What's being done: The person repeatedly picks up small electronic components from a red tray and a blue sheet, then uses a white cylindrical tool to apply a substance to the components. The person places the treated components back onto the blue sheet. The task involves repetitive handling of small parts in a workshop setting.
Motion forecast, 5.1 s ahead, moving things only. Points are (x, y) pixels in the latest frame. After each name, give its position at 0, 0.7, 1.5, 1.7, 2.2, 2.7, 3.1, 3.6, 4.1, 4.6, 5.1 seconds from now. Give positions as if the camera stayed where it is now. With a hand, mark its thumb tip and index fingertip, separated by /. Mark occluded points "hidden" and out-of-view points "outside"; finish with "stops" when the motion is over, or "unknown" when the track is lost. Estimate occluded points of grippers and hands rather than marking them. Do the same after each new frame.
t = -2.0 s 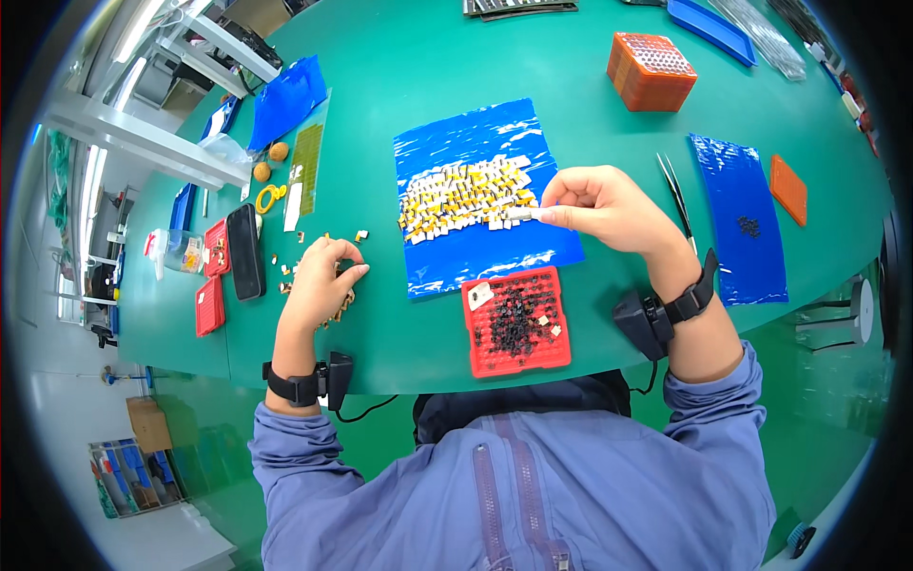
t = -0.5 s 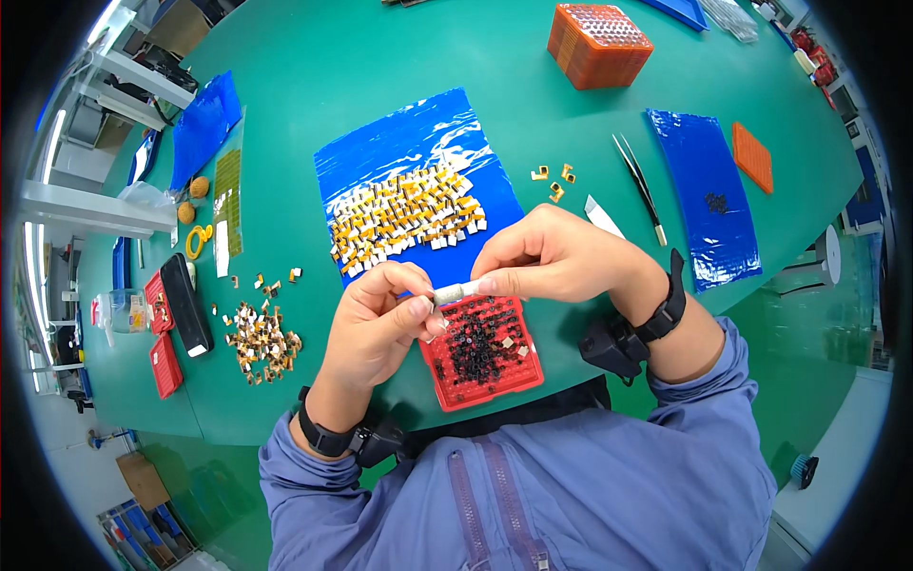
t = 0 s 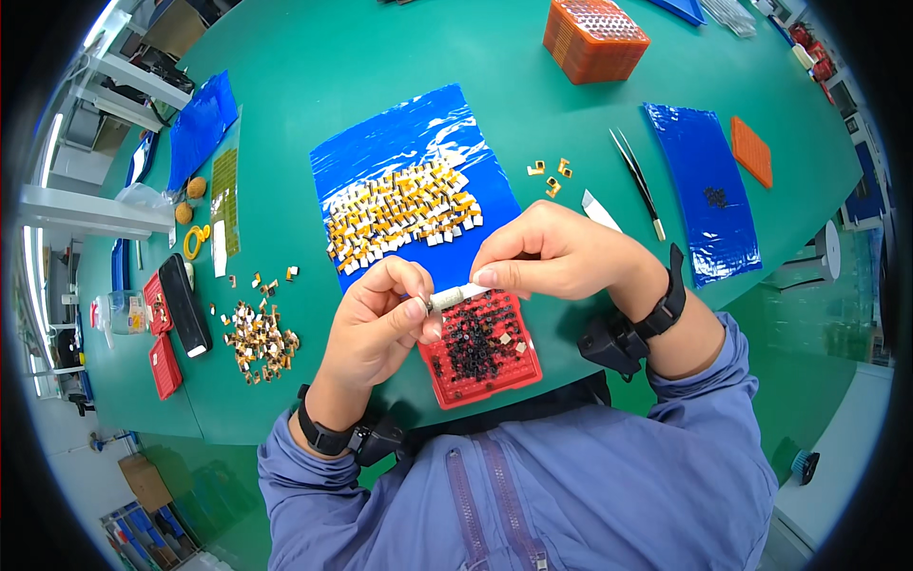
white cylindrical tool: (462, 293) (470, 290) (475, 307) (479, 312) (483, 313) (500, 293) (483, 254) (482, 251) (483, 244) (482, 250) (478, 242)
small gold flex-cable component: (428, 304) (430, 309) (439, 322) (444, 328) (445, 334) (444, 344) (474, 369) (475, 370) (473, 367) (477, 374) (478, 382)
left hand: (414, 300)/(413, 296) (419, 299)/(418, 300) (428, 319)/(422, 316) (432, 326)/(425, 323) (436, 333)/(429, 327) (442, 337)/(434, 335) (457, 378)/(460, 375) (458, 378)/(462, 376) (455, 377)/(463, 375) (457, 383)/(466, 379) (463, 393)/(470, 386)
right hand: (483, 285)/(482, 290) (486, 294)/(487, 289) (492, 301)/(496, 297) (496, 306)/(500, 302) (499, 308)/(491, 297) (516, 299)/(514, 284) (500, 259)/(507, 246) (498, 257)/(504, 245) (501, 250)/(507, 240) (499, 253)/(508, 247) (497, 241)/(500, 241)

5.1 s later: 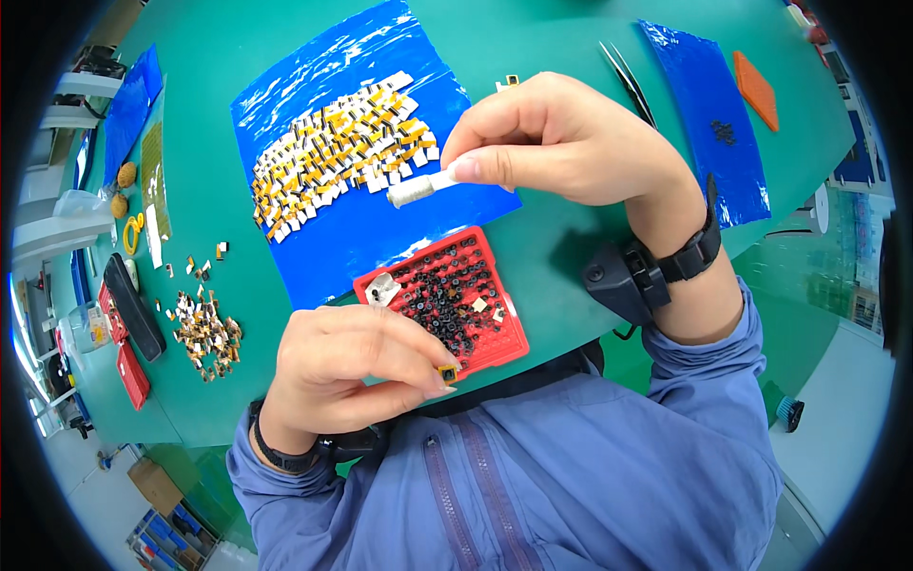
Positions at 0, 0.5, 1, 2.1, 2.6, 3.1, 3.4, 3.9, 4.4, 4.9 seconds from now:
white cylindrical tool: (432, 183) (441, 309) (531, 38) (491, 61) (422, 243) (426, 267) (429, 280) (435, 289) (440, 295) (446, 296)
small gold flex-cable component: (448, 374) hidden hidden hidden (541, 50) stops
small gold flex-cable component: hidden hidden hidden hidden (341, 270) (377, 293) (382, 310) (388, 321) (391, 329) (400, 333)
left hand: (431, 386)/(437, 382) (410, 326)/(408, 306) (387, 271)/(383, 244) (163, 248)/(164, 239) (320, 248)/(341, 233) (355, 295)/(358, 284) (362, 311)/(362, 301) (369, 322)/(367, 315) (375, 331)/(372, 321) (391, 336)/(385, 328)
right hand: (457, 179)/(464, 179) (452, 327)/(424, 288) (520, 62)/(527, 57) (493, 82)/(485, 77) (441, 250)/(429, 250) (446, 261)/(442, 270) (446, 282)/(442, 278) (460, 287)/(452, 283) (465, 285)/(464, 284) (471, 298)/(471, 286)

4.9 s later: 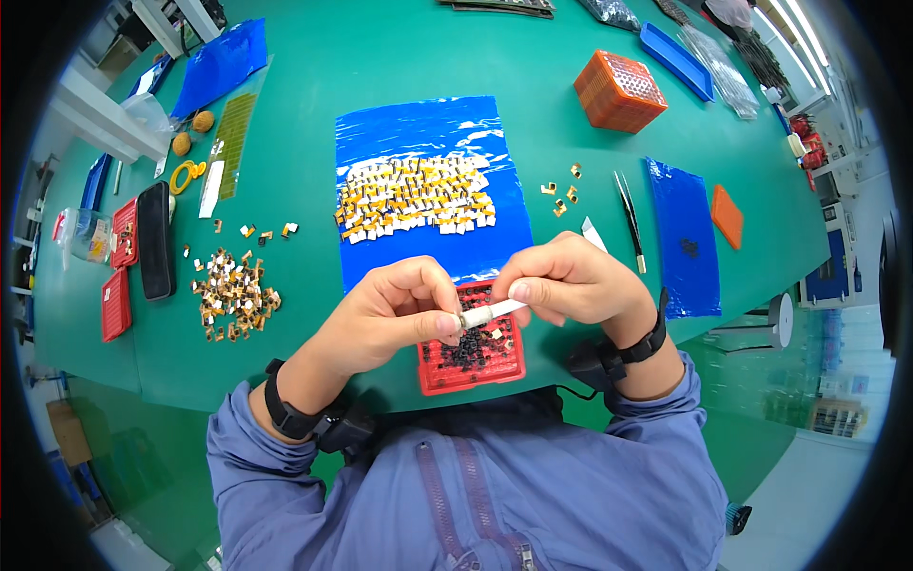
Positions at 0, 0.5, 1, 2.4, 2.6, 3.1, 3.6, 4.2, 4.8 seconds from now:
white cylindrical tool: (492, 310) (503, 264) (495, 242) (498, 209) (496, 204) (489, 202) (494, 202) (496, 235) (478, 261)
small gold flex-cable component: (461, 323) (456, 329) (460, 344) hidden hidden hidden hidden hidden hidden
left hand: (454, 323)/(449, 318) (453, 319)/(447, 311) (444, 343)/(450, 345) (401, 252)/(393, 245) (407, 242)/(401, 234) (418, 224)/(417, 213) (289, 205)/(277, 188) (300, 231)/(297, 227) (434, 254)/(431, 251)
right hand: (511, 312)/(509, 308) (518, 272)/(520, 261) (512, 247)/(514, 244) (516, 218)/(519, 218) (509, 211)/(513, 212) (503, 208)/(508, 206) (512, 210)/(517, 212) (507, 252)/(514, 241) (497, 262)/(491, 270)

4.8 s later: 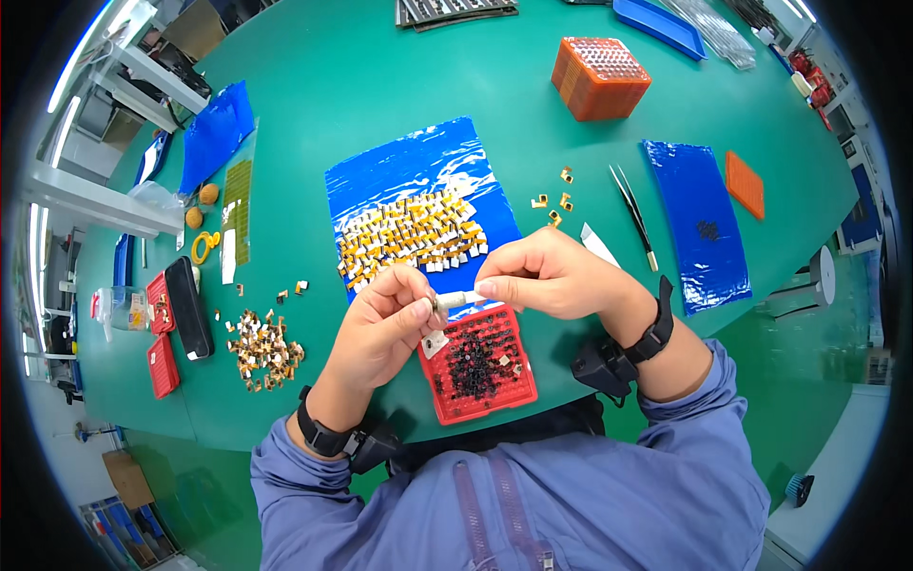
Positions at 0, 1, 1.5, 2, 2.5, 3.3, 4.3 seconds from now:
white cylindrical tool: (465, 297) (483, 319) (485, 326) (487, 328) (501, 341) (495, 299) hidden
small gold flex-cable component: (435, 305) (453, 335) (455, 340) (457, 344) (470, 363) hidden (477, 381)
left hand: (420, 299)/(419, 295) (443, 333)/(440, 326) (448, 338)/(442, 333) (449, 344)/(443, 336) (459, 367)/(458, 361) unknown
right hand: (482, 296)/(483, 302) (501, 311)/(504, 312) (506, 321)/(503, 319) (506, 326)/(504, 317) (519, 340)/(516, 326) (512, 297)/(518, 291) unknown

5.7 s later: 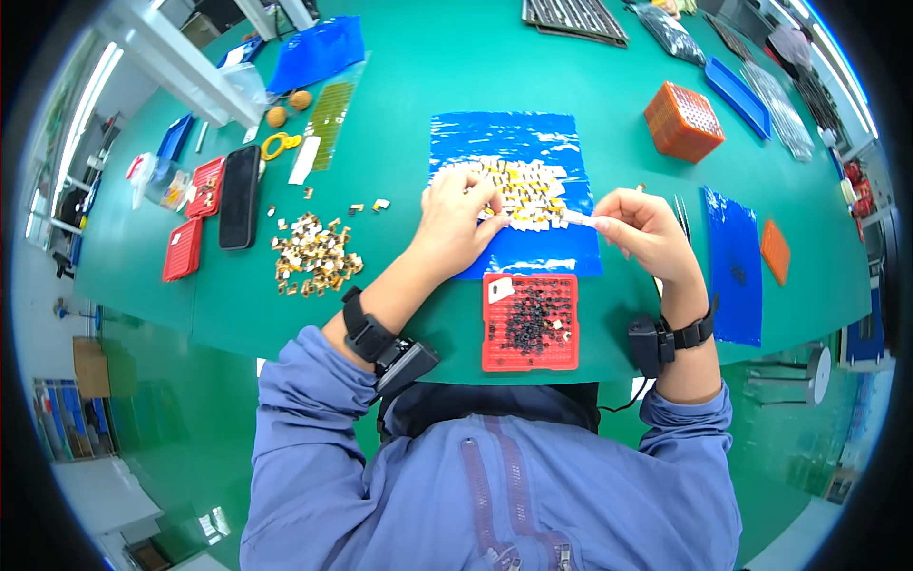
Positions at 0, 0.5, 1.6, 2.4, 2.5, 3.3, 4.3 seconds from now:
white cylindrical tool: (582, 218) (583, 209) (577, 221) (547, 255) (547, 256) (554, 266) (562, 283)
small gold flex-cable component: hidden hidden hidden (518, 245) (518, 247) (525, 268) (532, 288)
left hand: (503, 220)/(495, 210) (412, 186)/(402, 180) (297, 174)/(297, 171) (507, 227)/(528, 227) (509, 233)/(531, 232) (518, 258)/(511, 255) (525, 283)/(518, 279)
right hand: (596, 223)/(597, 226) (594, 214)/(594, 218) (589, 227)/(587, 226) (566, 257)/(558, 263) (567, 256)/(558, 263) (571, 274)/(574, 271) (583, 277)/(577, 280)

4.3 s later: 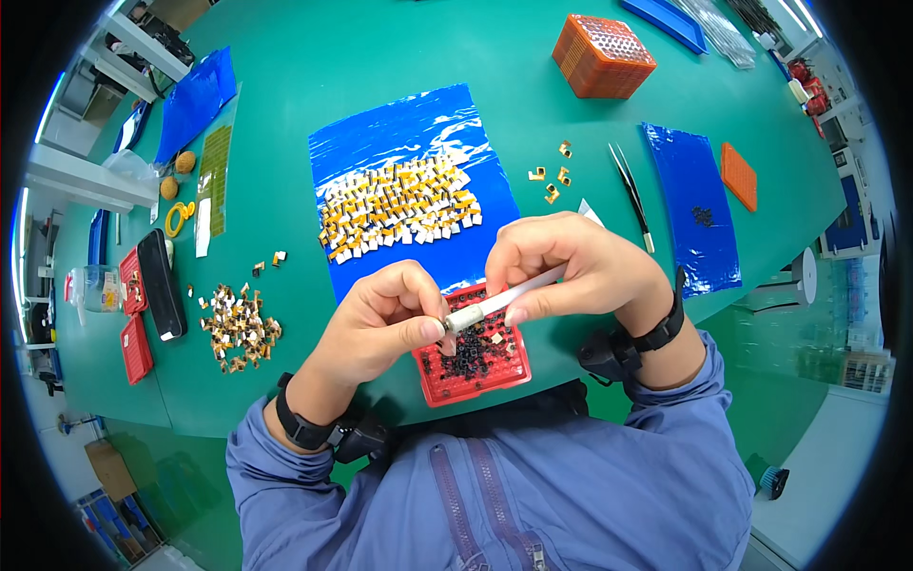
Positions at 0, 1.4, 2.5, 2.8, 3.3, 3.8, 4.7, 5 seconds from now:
white cylindrical tool: (481, 310) (488, 221) (486, 213) (493, 210) (488, 213) (481, 229) (472, 288) (471, 286)
small gold flex-cable component: (447, 325) (470, 363) hidden hidden hidden hidden hidden hidden
left hand: (435, 325)/(428, 318) (454, 377)/(452, 371) (393, 240)/(386, 235) (393, 238)/(385, 219) (193, 287)/(188, 283) (230, 287)/(234, 274) (423, 296)/(419, 288) (426, 295)/(422, 291)
right hand: (504, 299)/(499, 299) (505, 230)/(507, 226) (501, 220)/(505, 219) (509, 219)/(515, 219) (506, 218)/(513, 219) (500, 236)/(503, 234) (496, 292)/(489, 285) (495, 296)/(492, 283)

